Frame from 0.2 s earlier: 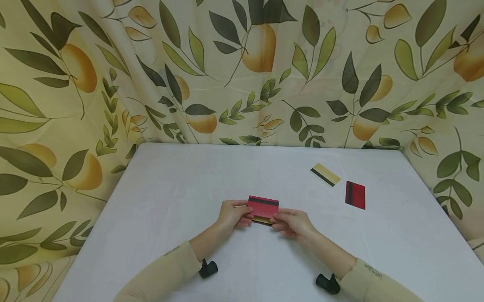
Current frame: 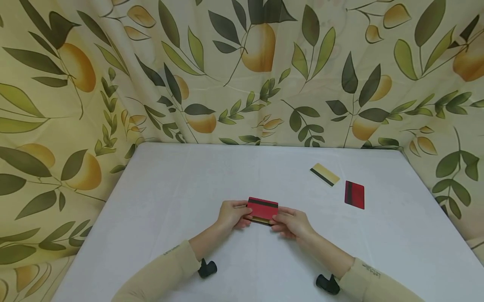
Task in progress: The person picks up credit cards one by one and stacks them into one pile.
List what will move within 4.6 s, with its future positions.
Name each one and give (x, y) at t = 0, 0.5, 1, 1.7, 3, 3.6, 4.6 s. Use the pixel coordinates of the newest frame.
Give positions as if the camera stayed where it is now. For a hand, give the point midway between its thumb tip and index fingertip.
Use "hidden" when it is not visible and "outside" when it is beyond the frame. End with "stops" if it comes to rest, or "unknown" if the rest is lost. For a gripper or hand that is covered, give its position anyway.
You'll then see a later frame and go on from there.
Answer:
left hand: (259, 206) (258, 206) (257, 207) (257, 207) (257, 203) (281, 189) (323, 184)
right hand: (283, 211) (282, 210) (281, 210) (281, 212) (293, 203) (326, 188) (371, 186)

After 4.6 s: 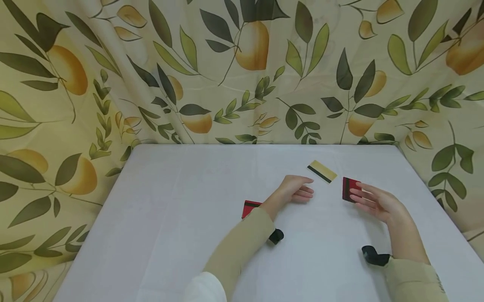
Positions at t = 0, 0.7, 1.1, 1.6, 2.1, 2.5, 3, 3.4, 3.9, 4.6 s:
red card with black stripe: (352, 190) (352, 190) (352, 190) (352, 190) (351, 192) (350, 193) (347, 195) (343, 196) (336, 198) (330, 192)
left hand: (320, 181) (337, 178) (346, 179) (347, 178) (344, 178) (343, 176) (340, 178) (337, 183) (336, 189) (331, 191)
right hand: (367, 182) (379, 186) (380, 187) (377, 187) (377, 187) (376, 189) (373, 192) (370, 195) (361, 197) (350, 191)

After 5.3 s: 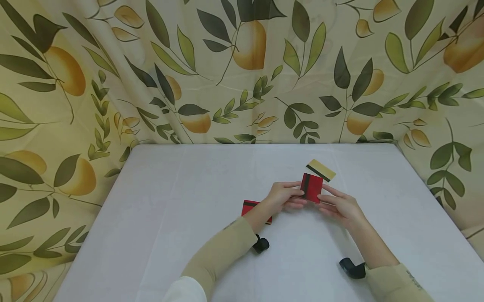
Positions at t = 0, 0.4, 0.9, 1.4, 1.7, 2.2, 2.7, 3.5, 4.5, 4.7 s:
red card with black stripe: (311, 188) (303, 189) (294, 191) (291, 204) (289, 208) (285, 197) (273, 191) (258, 206) (254, 209) (254, 209)
left hand: (312, 187) (303, 188) (293, 191) (290, 200) (288, 203) (281, 194) (271, 192) (257, 204) (254, 206) (254, 206)
right hand: (331, 189) (322, 190) (320, 186) (310, 193) (306, 200) (306, 194) (298, 190) (281, 209) stops

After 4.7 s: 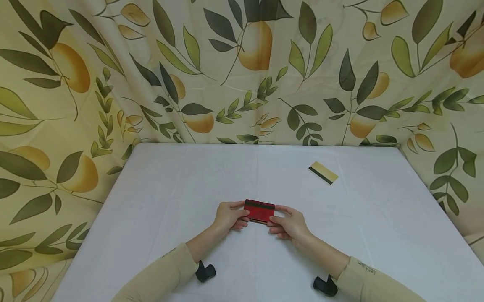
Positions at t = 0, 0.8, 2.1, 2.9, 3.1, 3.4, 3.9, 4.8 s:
left hand: (256, 207) (256, 207) (254, 205) (281, 176) (292, 173) (305, 170) (308, 160) (314, 160)
right hand: (280, 211) (281, 211) (286, 209) (332, 182) (340, 180) (347, 181) (351, 180) (353, 177)

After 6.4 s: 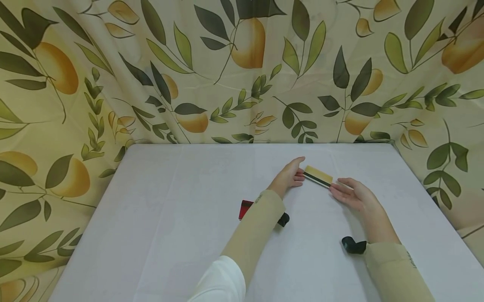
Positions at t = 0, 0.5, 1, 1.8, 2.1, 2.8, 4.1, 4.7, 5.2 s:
gold card with black stripe: (318, 177) (317, 180) (315, 183) (315, 180) (314, 177) (301, 176) (266, 196) (258, 206) (257, 210)
left hand: (313, 166) (311, 170) (311, 175) (310, 178) (309, 176) (296, 175) (261, 195) (253, 204) (251, 209)
right hand: (346, 178) (345, 181) (343, 184) (339, 180) (335, 180) (324, 180) (288, 198) (280, 208) (278, 213)

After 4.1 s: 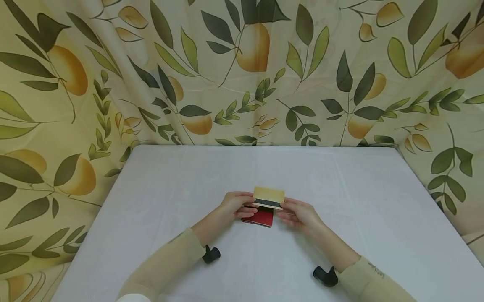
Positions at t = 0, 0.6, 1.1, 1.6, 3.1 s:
gold card with black stripe: (268, 198) (260, 207) (259, 212) stops
left hand: (263, 197) (255, 206) (254, 210) stops
right hand: (291, 200) (283, 210) (280, 215) stops

